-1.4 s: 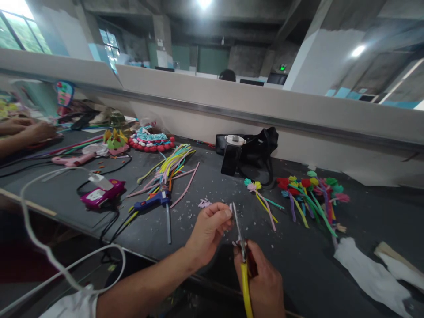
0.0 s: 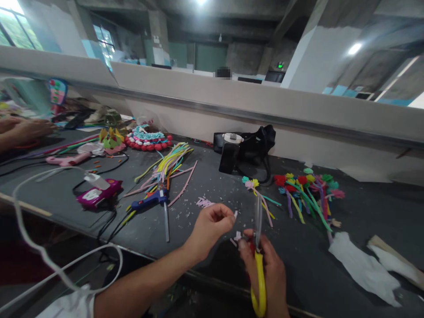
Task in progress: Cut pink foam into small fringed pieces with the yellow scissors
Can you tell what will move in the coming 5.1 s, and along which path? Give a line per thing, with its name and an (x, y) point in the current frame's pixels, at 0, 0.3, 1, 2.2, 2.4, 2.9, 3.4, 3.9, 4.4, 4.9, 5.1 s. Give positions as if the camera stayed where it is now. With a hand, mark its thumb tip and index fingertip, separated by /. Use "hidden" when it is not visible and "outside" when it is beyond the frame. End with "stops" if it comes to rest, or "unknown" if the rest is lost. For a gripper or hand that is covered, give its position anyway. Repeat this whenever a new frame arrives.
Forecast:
yellow and red scissors: (258, 250) (274, 247) (270, 248) (241, 254) (243, 253) (269, 246) (272, 247) (243, 253) (241, 252) (254, 249) (268, 246)
small pink foam piece: (236, 215) (246, 238) (243, 222) (228, 206) (228, 205) (245, 240) (246, 239) (228, 206) (228, 207) (229, 207) (218, 208)
left hand: (235, 220)/(233, 222) (242, 243)/(248, 247) (241, 230)/(240, 229) (230, 212)/(227, 214) (229, 212)/(226, 213) (240, 244)/(240, 246) (245, 245)/(243, 246) (229, 210)/(226, 217) (230, 211)/(227, 217) (228, 210)/(226, 213) (218, 207)/(219, 210)
right hand: (242, 242)/(245, 235) (253, 236)/(260, 226) (253, 238)/(257, 230) (241, 250)/(242, 237) (241, 248)/(243, 237) (250, 238)/(254, 229) (253, 237)/(258, 229) (239, 246)/(243, 235) (239, 248)/(241, 235) (244, 241)/(245, 238) (255, 237)/(257, 232)

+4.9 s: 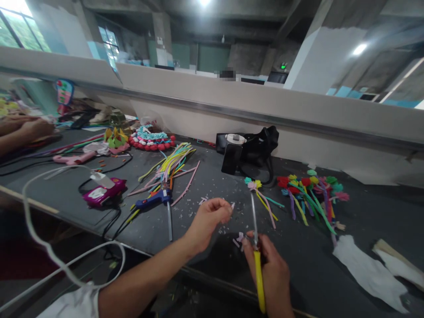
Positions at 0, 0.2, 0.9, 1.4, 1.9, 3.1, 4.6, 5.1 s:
yellow and red scissors: (257, 249) (271, 247) (274, 247) (271, 247) (246, 251) (247, 255) (247, 257) (268, 247)
small pink foam piece: (233, 207) (221, 208) hidden hidden hidden hidden hidden hidden
small pink foam piece: hidden hidden hidden (244, 234) (232, 202) (233, 206) (233, 207) (246, 238)
left hand: (231, 210)/(230, 213) (221, 207)/(221, 210) (235, 223)/(237, 224) (241, 235)/(242, 237) (233, 208)/(232, 208) (236, 211)/(234, 213) (236, 213)/(233, 214) (240, 239)/(242, 242)
right hand: (247, 241)/(248, 238) (258, 238)/(260, 233) (262, 240)/(263, 233) (261, 240)/(261, 232) (242, 244)/(246, 232) (244, 247)/(245, 236) (245, 251)/(246, 239) (250, 239)/(253, 230)

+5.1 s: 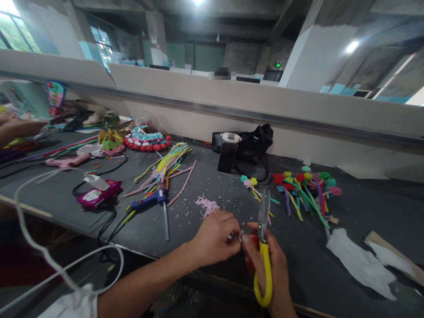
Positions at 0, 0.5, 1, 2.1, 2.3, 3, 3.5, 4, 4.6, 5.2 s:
yellow and red scissors: (263, 243) (269, 242) (267, 245) (238, 254) (238, 254) (242, 253) (240, 253) (256, 249) (273, 245) (247, 253)
small pink foam piece: (241, 235) (243, 240) (241, 233) (227, 204) (227, 205) (226, 204) (228, 205) (235, 215) (245, 238) (232, 209)
left hand: (236, 236)/(237, 239) (240, 240)/(241, 244) (241, 243)/(239, 244) (228, 210)/(226, 213) (229, 211)/(227, 213) (228, 210)/(225, 215) (229, 210)/(226, 215) (234, 220)/(232, 223) (242, 242)/(243, 244) (233, 215)/(232, 216)
right hand: (245, 236)/(249, 228) (249, 235)/(253, 226) (249, 237)/(252, 228) (231, 247)/(235, 237) (232, 247)/(234, 237) (235, 245)/(234, 240) (235, 246)/(237, 237) (242, 240)/(245, 235) (250, 235)/(257, 227) (239, 244)/(244, 234)

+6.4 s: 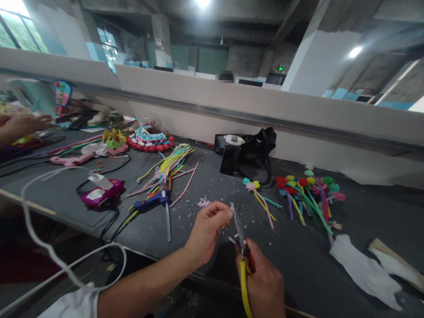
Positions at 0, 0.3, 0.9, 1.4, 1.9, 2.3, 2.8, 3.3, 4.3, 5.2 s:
yellow and red scissors: (243, 256) (251, 254) (270, 248) (269, 249) (270, 245) (266, 249) (244, 255) (244, 256) (270, 249) (249, 255)
small pink foam piece: (232, 208) (230, 206) (221, 210) hidden hidden hidden hidden hidden hidden hidden
small pink foam piece: hidden hidden hidden hidden (246, 238) (243, 225) (231, 206) (231, 206) (248, 245) (233, 207)
left hand: (233, 214)/(231, 215) (231, 212)/(230, 213) (219, 211)/(224, 211) (233, 242)/(235, 243) (243, 242)/(245, 244) (243, 230)/(241, 230) (233, 212)/(232, 214) (234, 212)/(231, 215) (242, 249)/(245, 250) (233, 215)/(232, 216)
right hand: (242, 252)/(243, 240) (242, 247)/(242, 247) (257, 241)/(257, 236) (256, 241)/(256, 235) (252, 236)/(259, 225) (250, 239)/(253, 230) (239, 248)/(243, 236) (242, 251)/(244, 238) (253, 242)/(256, 232) (240, 247)/(244, 239)

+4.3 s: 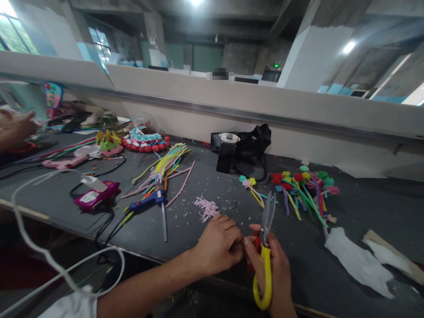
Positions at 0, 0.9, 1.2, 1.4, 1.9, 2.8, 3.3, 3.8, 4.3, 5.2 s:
yellow and red scissors: (265, 245) (244, 252) (238, 253) (238, 253) (238, 253) (239, 254) (240, 255) (246, 253) (266, 244) (248, 253)
small pink foam piece: (243, 242) (227, 205) (225, 204) (225, 204) (225, 204) (224, 205) (225, 206) (226, 207) (244, 240) (230, 210)
left hand: (237, 246)/(240, 247) (227, 213)/(226, 214) (225, 210)/(224, 212) (226, 211)/(224, 213) (226, 211)/(224, 213) (224, 210)/(222, 214) (225, 210)/(225, 215) (226, 212)/(225, 216) (240, 245)/(241, 248) (229, 219)/(229, 219)
right hand: (247, 239)/(251, 229) (235, 244)/(240, 236) (232, 245)/(237, 235) (234, 246)/(237, 235) (235, 248)/(234, 239) (232, 248)/(237, 237) (233, 248)/(236, 237) (235, 245)/(237, 239) (247, 237)/(253, 229) (237, 245)/(239, 237)

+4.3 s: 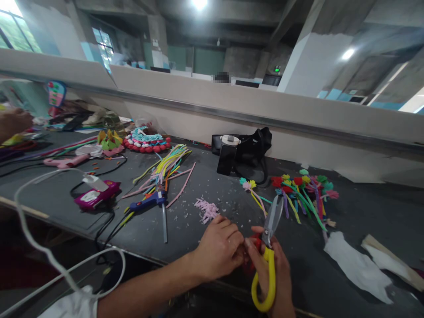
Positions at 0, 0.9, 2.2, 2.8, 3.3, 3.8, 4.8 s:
yellow and red scissors: (267, 246) (248, 256) (238, 260) (239, 260) stops
small pink foam piece: (244, 242) (232, 212) (227, 210) stops
left hand: (240, 247)/(241, 250) (230, 221)/(230, 221) (229, 216)/(228, 218) stops
right hand: (248, 239)/(254, 231) (237, 247)/(240, 240) (232, 254)/(231, 243) (230, 254)/(230, 244) (231, 253)/(230, 249) (230, 252)/(230, 246) (232, 253)/(233, 246)

